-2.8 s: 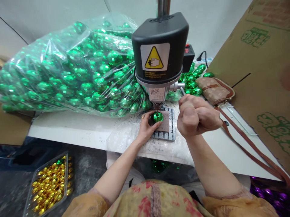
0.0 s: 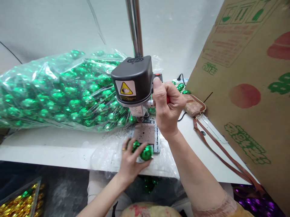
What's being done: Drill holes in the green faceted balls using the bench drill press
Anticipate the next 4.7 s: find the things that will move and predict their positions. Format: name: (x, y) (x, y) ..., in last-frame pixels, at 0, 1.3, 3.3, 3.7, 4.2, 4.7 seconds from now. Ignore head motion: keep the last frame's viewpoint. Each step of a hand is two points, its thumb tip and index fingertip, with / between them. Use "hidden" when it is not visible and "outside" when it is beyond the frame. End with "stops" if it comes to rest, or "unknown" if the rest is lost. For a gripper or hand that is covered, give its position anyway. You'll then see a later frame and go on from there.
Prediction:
drill press feed lever: (166, 100) (165, 100) (167, 101) (154, 105) (151, 107) (152, 108)
green faceted ball: (135, 146) (120, 134) stops
green faceted ball: (146, 153) (116, 146) (114, 149) stops
green faceted ball: hidden hidden (172, 150) (99, 141) (108, 140) (109, 141)
green faceted ball: hidden hidden (181, 171) (101, 153) (106, 147) (91, 150)
green faceted ball: hidden hidden hidden (92, 156) (99, 152) (101, 153)
left hand: (149, 154)/(147, 143) (125, 151)/(127, 145) (185, 178)/(180, 154) (108, 157)/(106, 143) (110, 150)/(109, 139) (100, 149)/(91, 143)

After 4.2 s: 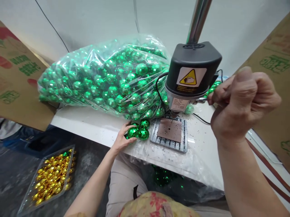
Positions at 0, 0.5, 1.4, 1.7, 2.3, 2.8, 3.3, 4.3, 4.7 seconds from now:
drill press feed lever: (215, 99) (217, 100) (226, 86) (227, 83) (224, 87) (210, 105) (204, 105) (206, 107) (220, 100)
green faceted ball: (133, 133) (123, 133) (165, 125) (167, 124) (170, 126) (171, 125) (171, 126) (170, 125) (176, 170)
left hand: (137, 136)/(135, 126) (131, 134)/(122, 126) (168, 126)/(162, 119) (171, 127)/(165, 118) (175, 130)/(169, 119) (175, 130)/(170, 119) (176, 130)/(170, 120) (176, 130)/(170, 119) (183, 175)/(179, 160)
right hand: (244, 72)/(229, 98) (246, 73)/(226, 97) (256, 52)/(235, 81) (261, 44)/(237, 76) (244, 55)/(239, 86) (224, 96)/(226, 122) (220, 106)/(222, 127) (211, 114)/(219, 133) (241, 72)/(231, 102)

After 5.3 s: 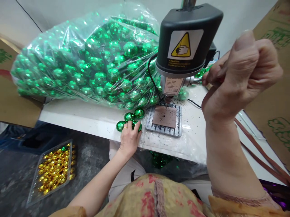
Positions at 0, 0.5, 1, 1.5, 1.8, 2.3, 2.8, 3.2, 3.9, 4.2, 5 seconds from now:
drill press feed lever: (215, 75) (216, 73) (219, 72) (224, 62) (218, 67) (203, 82) (200, 82) (199, 83) (219, 75) (219, 73) (217, 73)
green faceted ball: (137, 126) (156, 113) (160, 112) (165, 112) (165, 113) (165, 113) (165, 112) (165, 112) (163, 125) (163, 161) hidden
green faceted ball: (121, 126) (121, 126) (121, 126) (121, 126) (121, 126) (121, 126) (121, 126) (121, 126) (121, 126) (121, 126) (148, 119)
left hand: (139, 129)/(140, 122) (158, 113)/(154, 105) (164, 116)/(160, 106) (168, 115)/(164, 105) (168, 117)/(164, 107) (168, 117)/(165, 107) (168, 117)/(165, 107) (168, 117)/(165, 107) (169, 129)/(162, 119) (167, 173)/(169, 161) (143, 116)/(145, 111)
right hand: (250, 39)/(223, 75) (248, 39)/(223, 78) (242, 38)/(229, 77) (259, 9)/(234, 63) (242, 28)/(232, 72) (219, 74)/(217, 105) (211, 88)/(213, 110) (205, 95)/(210, 112) (259, 13)/(234, 71) (253, 29)/(230, 73) (248, 37)/(225, 75)

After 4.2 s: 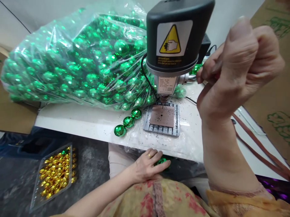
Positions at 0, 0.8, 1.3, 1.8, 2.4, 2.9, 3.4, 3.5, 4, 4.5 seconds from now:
drill press feed lever: (213, 70) (211, 70) (213, 69) (213, 69) (203, 75) (195, 79) (194, 81) (193, 81) (197, 79) (193, 84)
green faceted ball: (120, 130) (143, 121) (157, 110) (161, 111) stops
left hand: (166, 175)/(168, 162) (138, 118)/(141, 112) (160, 112)/(155, 102) (164, 117)/(160, 105) stops

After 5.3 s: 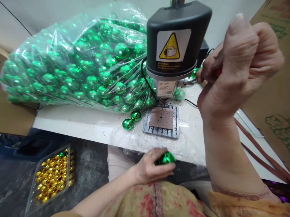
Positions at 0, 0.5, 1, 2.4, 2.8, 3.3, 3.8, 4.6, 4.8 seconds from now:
drill press feed lever: (215, 68) (213, 69) (214, 67) (218, 62) (218, 62) (197, 83) (193, 85) (196, 82) (209, 76)
green faceted ball: (128, 124) (128, 124) (150, 117) (163, 111) (164, 113) (163, 114) (163, 113) (162, 114) (160, 121)
left hand: (168, 166)/(172, 161) (132, 126)/(129, 119) (147, 114)/(147, 111) (166, 117)/(159, 107) (167, 118)/(161, 109) (166, 119)/(161, 109) (167, 119)/(161, 109) (167, 118)/(160, 109) (165, 128)/(158, 119)
right hand: (242, 17)/(227, 65) (246, 19)/(221, 68) unknown

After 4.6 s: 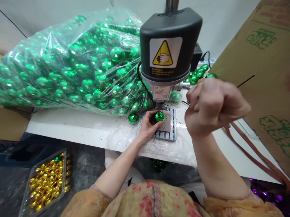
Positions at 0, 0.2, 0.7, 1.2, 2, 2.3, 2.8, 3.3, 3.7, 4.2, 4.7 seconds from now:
drill press feed lever: (190, 88) (202, 83) (202, 85) (201, 86) (202, 85) (202, 85) (191, 88) (189, 90) (189, 91) (194, 87) (204, 80)
green faceted ball: (133, 119) (133, 119) (133, 119) (148, 118) (158, 116) (160, 117) (160, 117) (160, 116) (160, 117) (159, 118) (161, 168)
green faceted ball: (159, 118) (156, 125) hidden hidden hidden hidden hidden hidden hidden hidden hidden
left hand: (164, 121)/(157, 112) (163, 132)/(155, 122) (141, 137)/(141, 129) (149, 119)/(143, 111) (161, 122)/(157, 110) (164, 122)/(159, 111) (164, 122)/(159, 111) (164, 122)/(159, 111) (164, 122)/(159, 111) (163, 122)/(156, 112) (163, 174)/(167, 171)
right hand: (205, 84)/(206, 111) (219, 46)/(216, 86) (227, 49)/(211, 86) (225, 55)/(210, 89) (224, 54)/(210, 90) (220, 53)/(214, 92) (205, 86)/(205, 114) (198, 99)/(200, 118) (193, 105)/(198, 121) (210, 66)/(209, 102) (223, 41)/(216, 86)

